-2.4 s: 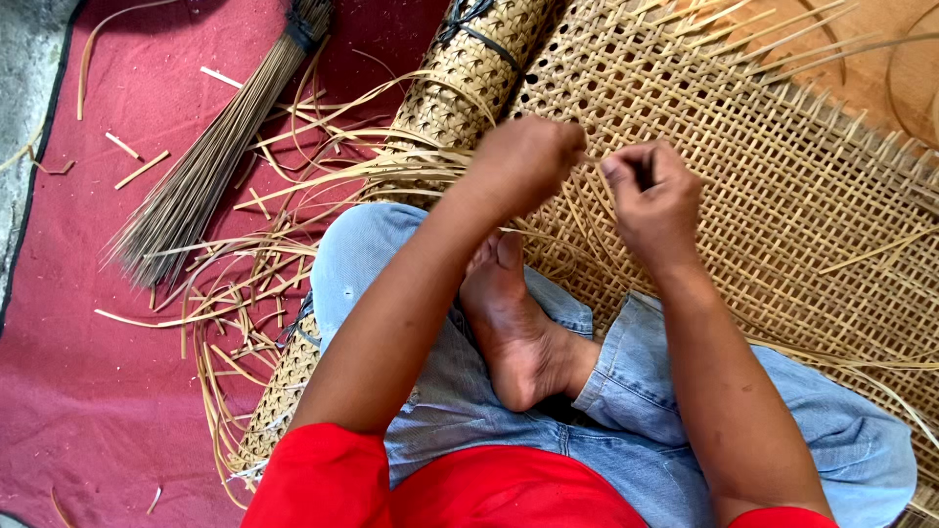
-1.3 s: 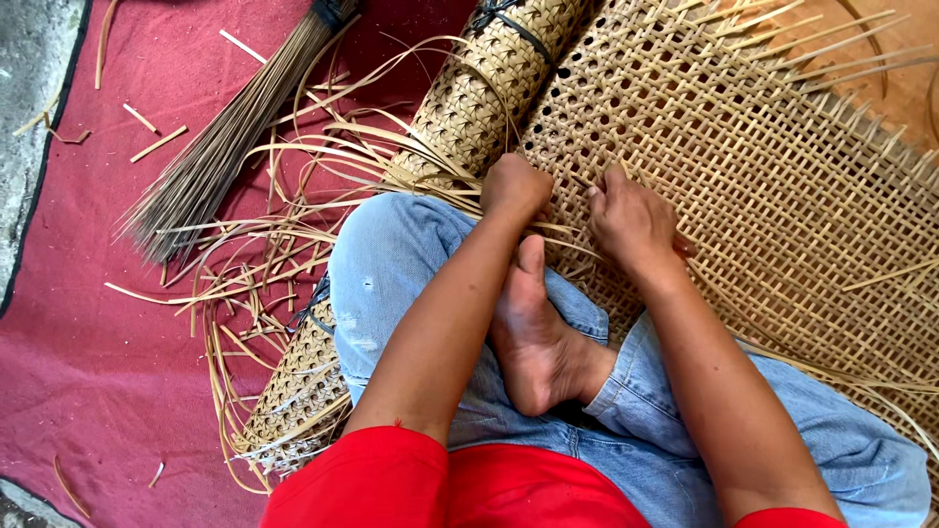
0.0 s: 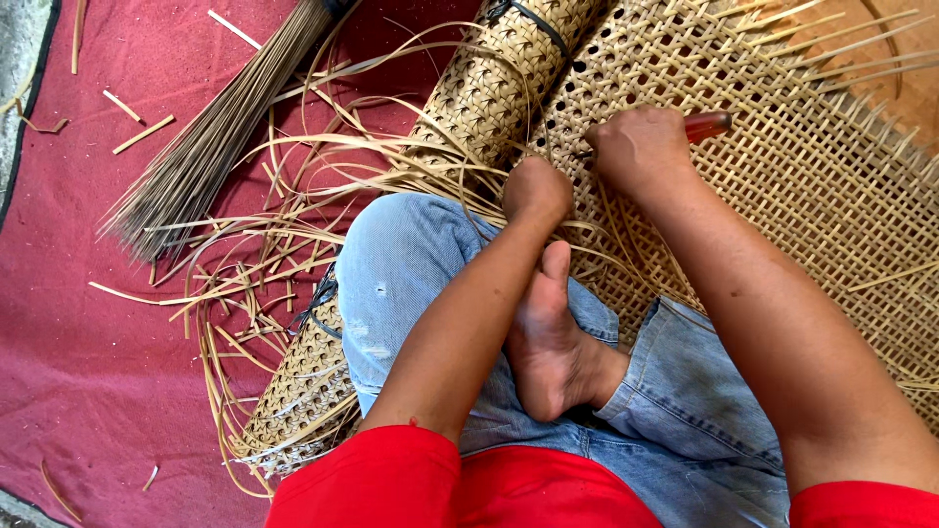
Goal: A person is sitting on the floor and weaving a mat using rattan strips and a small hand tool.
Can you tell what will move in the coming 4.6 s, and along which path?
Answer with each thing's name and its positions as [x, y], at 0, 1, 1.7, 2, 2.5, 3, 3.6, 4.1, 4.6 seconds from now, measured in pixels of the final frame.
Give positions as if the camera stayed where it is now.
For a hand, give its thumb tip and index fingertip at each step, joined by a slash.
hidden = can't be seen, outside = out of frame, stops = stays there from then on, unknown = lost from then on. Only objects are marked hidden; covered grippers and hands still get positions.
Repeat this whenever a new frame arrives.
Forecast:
red-handled awl tool: [687, 131] [598, 155] [697, 153] [662, 148] [624, 146] [707, 133] [624, 150] [731, 151] [820, 161]
long thin rattan strip: [546, 154] [558, 142] [633, 150] [620, 154] [580, 159] [579, 158] [592, 144] [659, 129] [718, 140]
left hand: [562, 182]/[555, 190] [549, 173]/[547, 175] [593, 153]/[595, 146] [603, 167]/[588, 165] [577, 183]/[560, 181] [566, 180]/[566, 180] [579, 167]/[584, 168] [552, 172]/[560, 151] [548, 163]/[555, 159]
right hand: [607, 147]/[617, 159] [587, 166]/[592, 155] [672, 157]/[668, 158] [635, 164]/[636, 162] [600, 155]/[623, 165] [615, 146]/[634, 153] [607, 149]/[609, 137] [721, 112]/[724, 118] [882, 103]/[876, 119]

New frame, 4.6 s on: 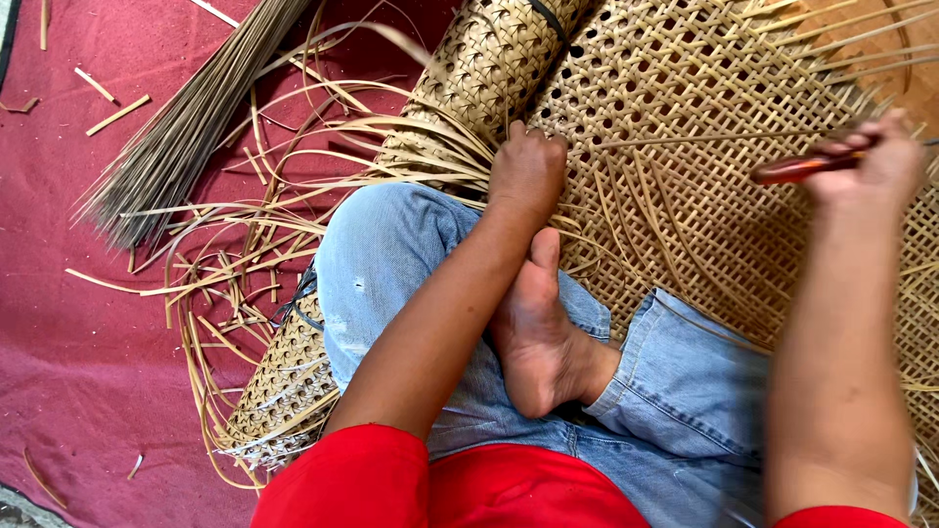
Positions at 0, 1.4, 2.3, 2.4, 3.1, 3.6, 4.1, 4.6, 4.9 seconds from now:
red-handled awl tool: [822, 163] [775, 154] [833, 153] [742, 171] [619, 184] [750, 201] [724, 97] [637, 147] [755, 178]
long thin rattan strip: [719, 138] [647, 137] [702, 159] [653, 173] [597, 128] [596, 127] [580, 125] [583, 122] [596, 124]
left hand: [543, 159]/[550, 156] [534, 163]/[539, 170] [642, 166]/[607, 168] [613, 185]/[605, 190] [595, 174]/[570, 177] [596, 173]/[580, 178] [585, 180]/[582, 187] [585, 162]/[598, 167] [600, 174]/[588, 181]
right hand: [889, 104]/[882, 122] [710, 123]/[715, 135] [773, 172]/[767, 167] [697, 186]/[691, 192] [617, 181]/[614, 163] [649, 155]/[672, 161] [635, 142]/[665, 144] [629, 142]/[632, 134] [646, 141]/[671, 144]

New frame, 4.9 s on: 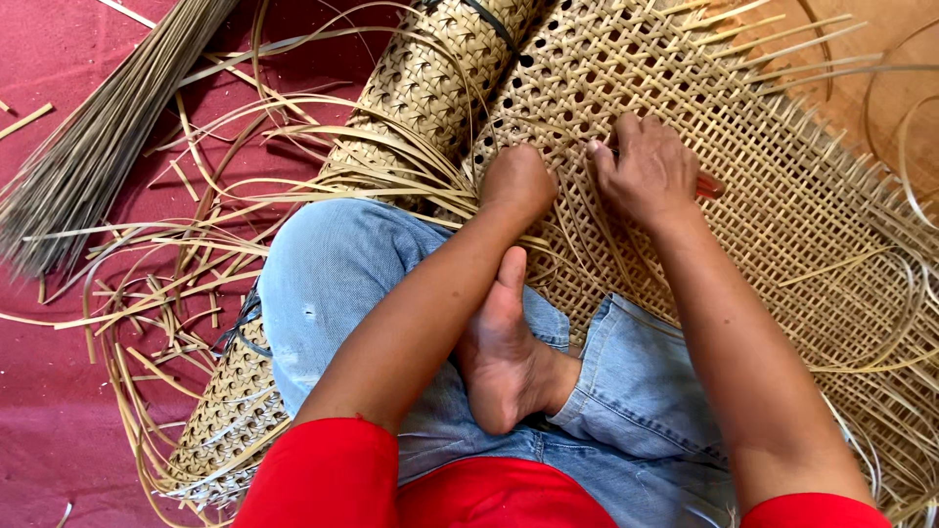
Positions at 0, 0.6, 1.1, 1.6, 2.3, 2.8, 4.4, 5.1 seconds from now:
red-handled awl tool: [698, 180] [704, 118] [708, 134] [621, 138] [624, 137] [716, 176] [653, 174] [865, 189]
long thin rattan strip: [546, 128] [543, 129] [537, 126] [572, 146] [577, 158] [582, 154] [615, 131] [746, 97]
left hand: [552, 178]/[541, 186] [536, 180]/[541, 185] [532, 176]/[551, 172] [561, 174]/[551, 162] [570, 181]/[554, 183] [569, 176]/[556, 187] [573, 152]/[575, 144] [542, 160]/[543, 156]
right hand: [595, 144]/[620, 147] [599, 138]/[614, 145] [602, 131]/[611, 133] [593, 152]/[606, 149] [592, 158]/[603, 154] [608, 133]/[635, 150] [674, 118]/[680, 114] [934, 109]/[935, 114]

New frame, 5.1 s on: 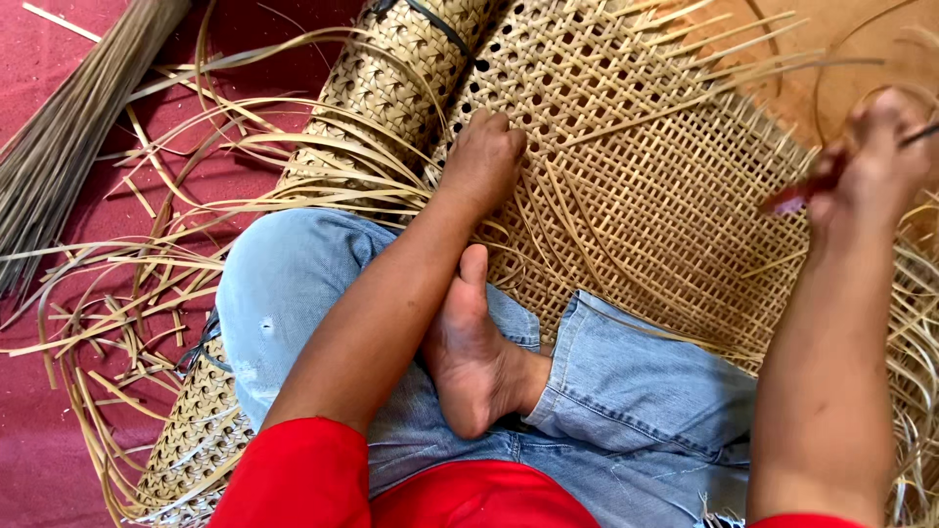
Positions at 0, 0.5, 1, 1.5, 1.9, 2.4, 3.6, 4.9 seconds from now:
red-handled awl tool: [822, 182] [886, 498] [803, 407] [684, 277] [665, 167] [642, 156] [598, 155] [606, 174]
long thin rattan strip: [690, 103] [690, 103] [690, 103] [690, 103] [706, 84] [592, 146] [559, 148] [560, 144]
left hand: [513, 163]/[514, 158] [498, 199]/[505, 191] [500, 226]/[499, 186] [498, 188]/[495, 174] [546, 172]/[531, 152] [594, 147]/[587, 138] [566, 165]/[549, 179] [567, 171]/[568, 191]
right hand: [880, 104]/[881, 109] [856, 473]/[866, 491] outside [665, 277]/[669, 258] [629, 149]/[616, 125] [637, 144]/[637, 148] [589, 150]/[588, 146] [588, 169]/[590, 144]

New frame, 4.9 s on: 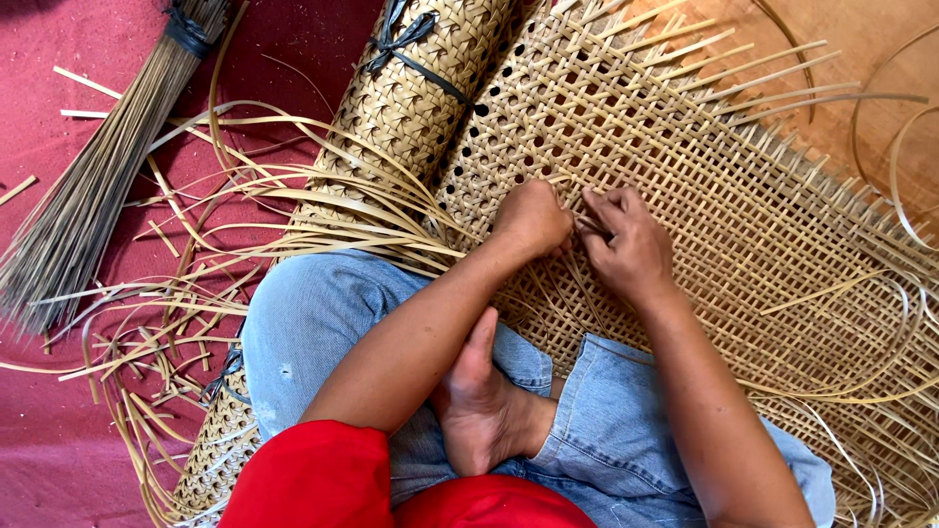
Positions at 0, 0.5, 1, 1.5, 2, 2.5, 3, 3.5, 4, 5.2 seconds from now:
red-handled awl tool: [602, 230] [593, 228] [697, 243] [697, 135] [612, 189] [613, 176] [673, 203] [855, 231] [657, 174] [763, 166]
long thin rattan strip: [563, 180] [570, 194] [566, 179] [561, 179] [574, 169] [572, 165] [654, 157] [829, 179] [621, 193] [596, 184]
left hand: [563, 222]/[564, 243] [580, 227]/[579, 241] [564, 211]/[562, 227] [557, 220]/[553, 226] [580, 204]/[571, 204] [574, 199]/[568, 196] [599, 185]/[601, 176] [630, 220]/[670, 163] [610, 214]/[584, 229] [598, 222]/[587, 231]
right hand: [582, 226]/[586, 198] [593, 232]/[581, 197] [612, 203]/[624, 192] [614, 170]/[627, 184] [601, 185]/[607, 185] [601, 168]/[607, 159] [700, 155]/[702, 165] outside [638, 176]/[641, 176] [660, 161]/[674, 171]

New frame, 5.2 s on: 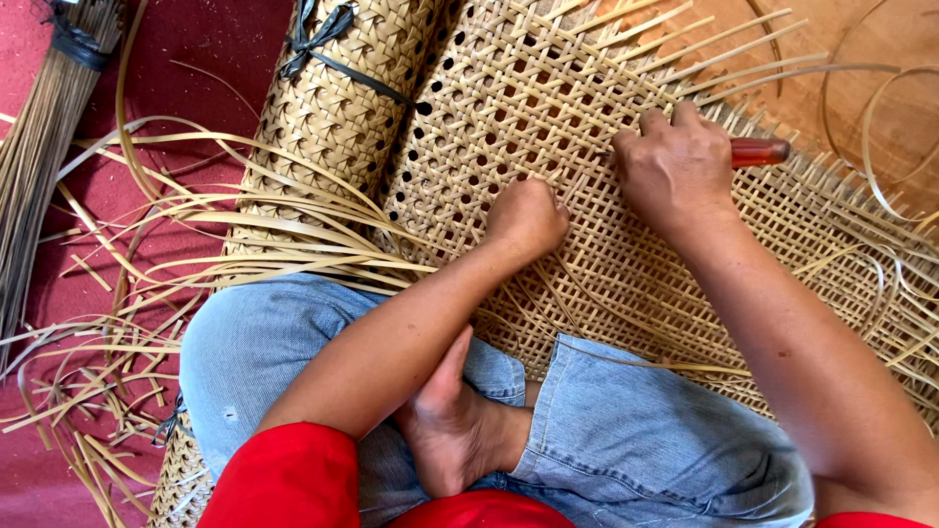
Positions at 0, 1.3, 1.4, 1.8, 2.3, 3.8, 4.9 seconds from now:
red-handled awl tool: [731, 153] [803, 179] [834, 182] [827, 215] [753, 222] [598, 200] [677, 253]
long thin rattan strip: [558, 179] [755, 123] [742, 136] [736, 146] [695, 101] [563, 170] [574, 164]
left hand: [562, 220]/[552, 230] [580, 174]/[574, 167] [579, 182]/[564, 168] [562, 179]/[554, 174] [565, 181]/[564, 190] [556, 187]/[541, 188] [554, 171]/[547, 171]
right hand: [622, 153]/[638, 161] [847, 102]/[849, 115] [915, 103]/[899, 120] [901, 131]/[887, 148] [724, 181]/[762, 170] [587, 194]/[582, 171] [606, 174]/[615, 189]

